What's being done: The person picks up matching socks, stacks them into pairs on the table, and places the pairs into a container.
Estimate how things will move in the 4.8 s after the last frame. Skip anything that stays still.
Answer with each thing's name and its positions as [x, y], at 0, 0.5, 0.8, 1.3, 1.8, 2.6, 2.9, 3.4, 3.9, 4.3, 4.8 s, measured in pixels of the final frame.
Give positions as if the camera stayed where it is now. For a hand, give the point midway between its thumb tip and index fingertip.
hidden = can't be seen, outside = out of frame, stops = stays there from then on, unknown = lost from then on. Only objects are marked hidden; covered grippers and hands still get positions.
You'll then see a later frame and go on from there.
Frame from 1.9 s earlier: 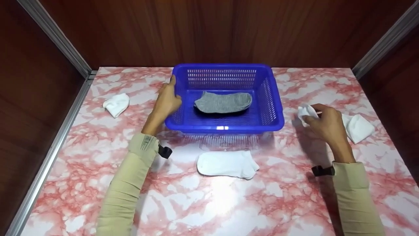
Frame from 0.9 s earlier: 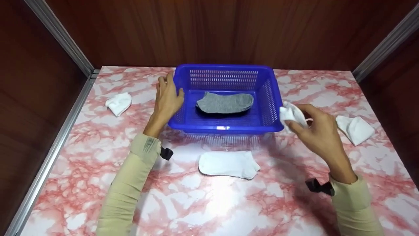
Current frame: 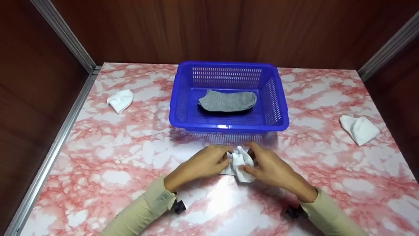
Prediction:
white ankle sock: [242, 163] [245, 171] [241, 168] [239, 171] [233, 162] [234, 160] [233, 158] [233, 155] [237, 154] [238, 124] [237, 95]
white ankle sock: [227, 170] [227, 170] [227, 170] [227, 170] [227, 170] [234, 164] [234, 161] [234, 158] [238, 156] [239, 126] [238, 97]
left hand: [236, 153] [243, 161] [231, 157] [227, 163] [212, 154] [219, 150] [215, 153] [214, 147] [213, 144] [212, 115] [213, 86]
right hand: [244, 152] [250, 150] [261, 156] [258, 161] [259, 153] [261, 155] [259, 153] [258, 149] [266, 149] [270, 119] [265, 90]

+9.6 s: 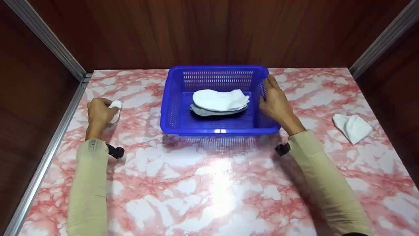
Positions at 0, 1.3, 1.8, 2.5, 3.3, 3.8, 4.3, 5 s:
white ankle sock: [115, 110] [186, 121] [221, 161] [226, 174] [230, 176] [229, 172] [224, 172] [225, 172]
left hand: [120, 103] [189, 117] [226, 157] [234, 172] [233, 171] [211, 165] [208, 165] [206, 169]
right hand: [266, 84] [267, 84] [267, 95] [243, 163] [244, 169] [258, 165] [252, 167] [252, 172]

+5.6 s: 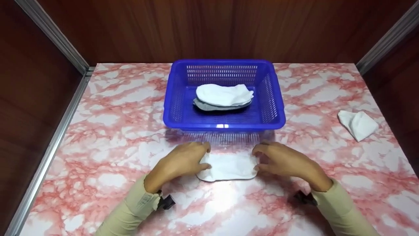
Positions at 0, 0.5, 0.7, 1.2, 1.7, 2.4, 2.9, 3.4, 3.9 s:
white ankle sock: [227, 167] [220, 174] stops
white ankle sock: [358, 125] [358, 125] [358, 125] [358, 125] [351, 124] [348, 124] [343, 122] [333, 115] [309, 118]
left hand: [213, 157] [204, 105] [195, 90] [183, 71] [184, 74] [178, 76] stops
right hand: [258, 162] [298, 134] [314, 121] [340, 102] [354, 110] [352, 116] [348, 112] [337, 105] [314, 109]

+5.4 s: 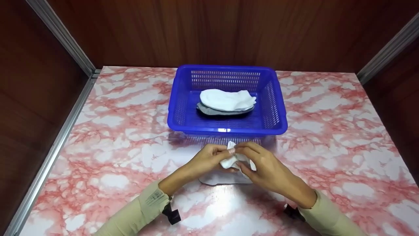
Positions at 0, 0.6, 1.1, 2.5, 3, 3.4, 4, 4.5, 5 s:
white ankle sock: [226, 178] [226, 178] [226, 178] [225, 173] [223, 172] [227, 168] [229, 142] [224, 112] [225, 92]
white ankle sock: [232, 158] [228, 167] [227, 171] [225, 168] [224, 166] [226, 162] [230, 136] [226, 107] [225, 89]
left hand: [240, 153] [210, 162] [207, 164] [205, 160] [203, 159] [203, 154] [205, 129] [206, 98] [210, 81]
right hand: [240, 156] [252, 161] [254, 161] [253, 165] [254, 162] [259, 157] [268, 132] [261, 100] [254, 83]

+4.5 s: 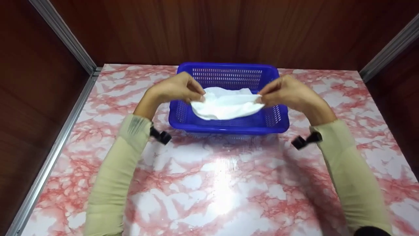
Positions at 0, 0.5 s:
white ankle sock: [227, 110] [226, 92]
white ankle sock: [227, 106] [226, 87]
left hand: [207, 96] [211, 79]
right hand: [262, 98] [256, 81]

